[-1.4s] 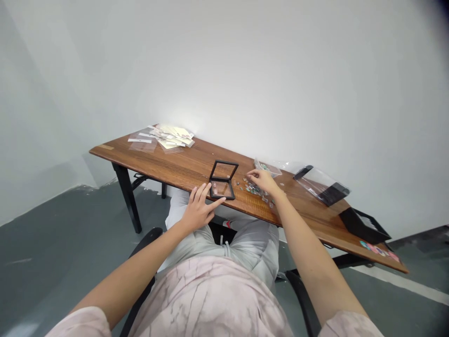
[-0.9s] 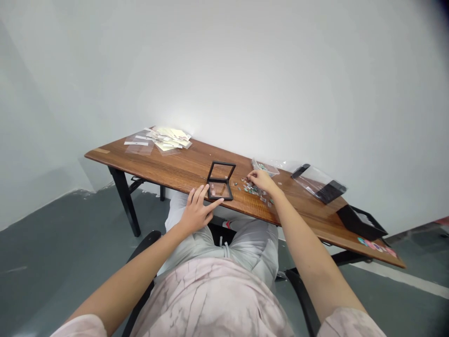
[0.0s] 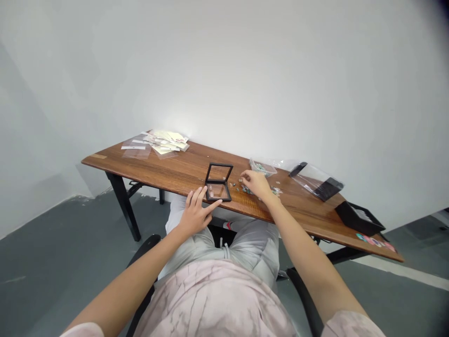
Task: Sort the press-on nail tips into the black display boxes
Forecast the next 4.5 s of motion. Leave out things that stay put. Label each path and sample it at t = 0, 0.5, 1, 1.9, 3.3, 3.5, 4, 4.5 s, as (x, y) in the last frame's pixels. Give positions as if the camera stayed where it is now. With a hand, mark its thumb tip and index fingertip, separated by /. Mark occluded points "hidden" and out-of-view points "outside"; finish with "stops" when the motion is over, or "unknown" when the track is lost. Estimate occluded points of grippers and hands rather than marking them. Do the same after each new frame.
pink press-on nail tip: (241, 180) (232, 194) (232, 194) (233, 194) (215, 193) stops
right hand: (244, 179)/(240, 178) (235, 197)/(230, 195) (235, 196)/(232, 196) (235, 197)/(231, 197) (219, 196)/(215, 191) (229, 190)/(225, 188) (277, 183)/(273, 184) (267, 188)/(264, 188)

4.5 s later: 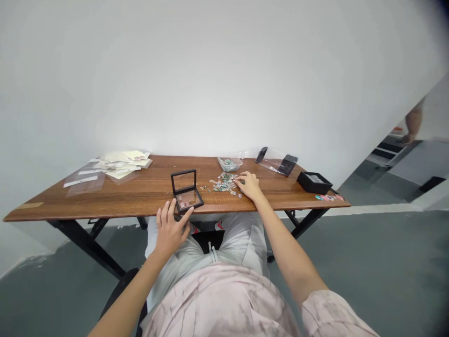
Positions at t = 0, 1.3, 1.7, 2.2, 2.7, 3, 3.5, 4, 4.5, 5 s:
pink press-on nail tip: hidden hidden hidden hidden (236, 178) (229, 176) (184, 194) stops
right hand: (236, 181)/(234, 181) (241, 180)/(236, 179) (238, 180)/(236, 182) (236, 183)/(233, 182) (237, 180)/(237, 179) (228, 177)/(228, 175) (185, 195)/(185, 193) (184, 197)/(183, 194) (187, 194)/(186, 193) (236, 169)/(235, 171)

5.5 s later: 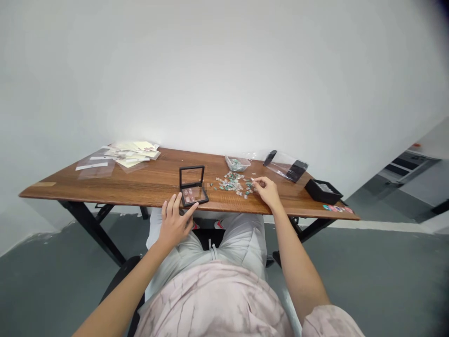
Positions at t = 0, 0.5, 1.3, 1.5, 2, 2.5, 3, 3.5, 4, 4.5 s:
right hand: (254, 183)/(252, 183) (249, 189)/(249, 189) (249, 188)/(250, 189) (251, 187)/(251, 187) (251, 190)/(246, 190) (247, 189)/(243, 188) (253, 187)/(247, 186) (248, 191)/(244, 189) (246, 191)/(246, 190) (249, 186)/(250, 185)

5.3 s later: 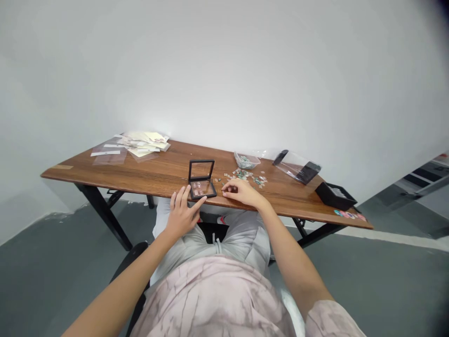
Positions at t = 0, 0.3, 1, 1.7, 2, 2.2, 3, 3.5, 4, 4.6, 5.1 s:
pink press-on nail tip: (223, 192) (221, 189) (203, 190) (208, 188) (203, 189) (203, 190) (203, 190) (203, 190) (203, 190) (203, 190) hidden
right hand: (224, 194)/(223, 191) (222, 191)/(222, 191) (204, 192)/(202, 192) (209, 190)/(208, 188) (204, 192)/(203, 189) (205, 191)/(204, 191) (246, 171)/(245, 172) (243, 172)/(242, 170) (250, 177)/(246, 175) (264, 171)/(261, 171) (262, 174)/(259, 174)

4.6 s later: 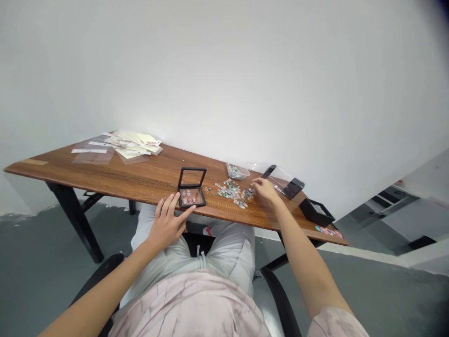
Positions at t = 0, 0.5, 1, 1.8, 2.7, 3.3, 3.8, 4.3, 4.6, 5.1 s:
right hand: (253, 184)/(250, 183) (252, 186)/(248, 186) (243, 191)/(242, 191) (222, 192)/(219, 188) (239, 189)/(234, 187) (237, 190)/(235, 191) (233, 188)/(230, 187) stops

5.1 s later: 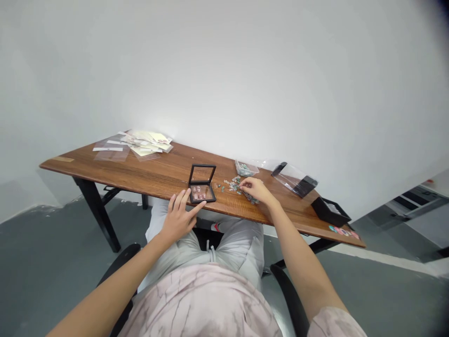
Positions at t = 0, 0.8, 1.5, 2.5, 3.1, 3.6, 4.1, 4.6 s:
pink press-on nail tip: hidden hidden hidden hidden (236, 191) (237, 191) (233, 184) (205, 183)
right hand: (241, 187)/(240, 187) (237, 186)/(232, 186) (240, 185)/(236, 184) (241, 185)/(237, 184) (240, 192)/(235, 191) (240, 193)/(236, 191) (234, 186)/(233, 185) (207, 187)/(205, 185)

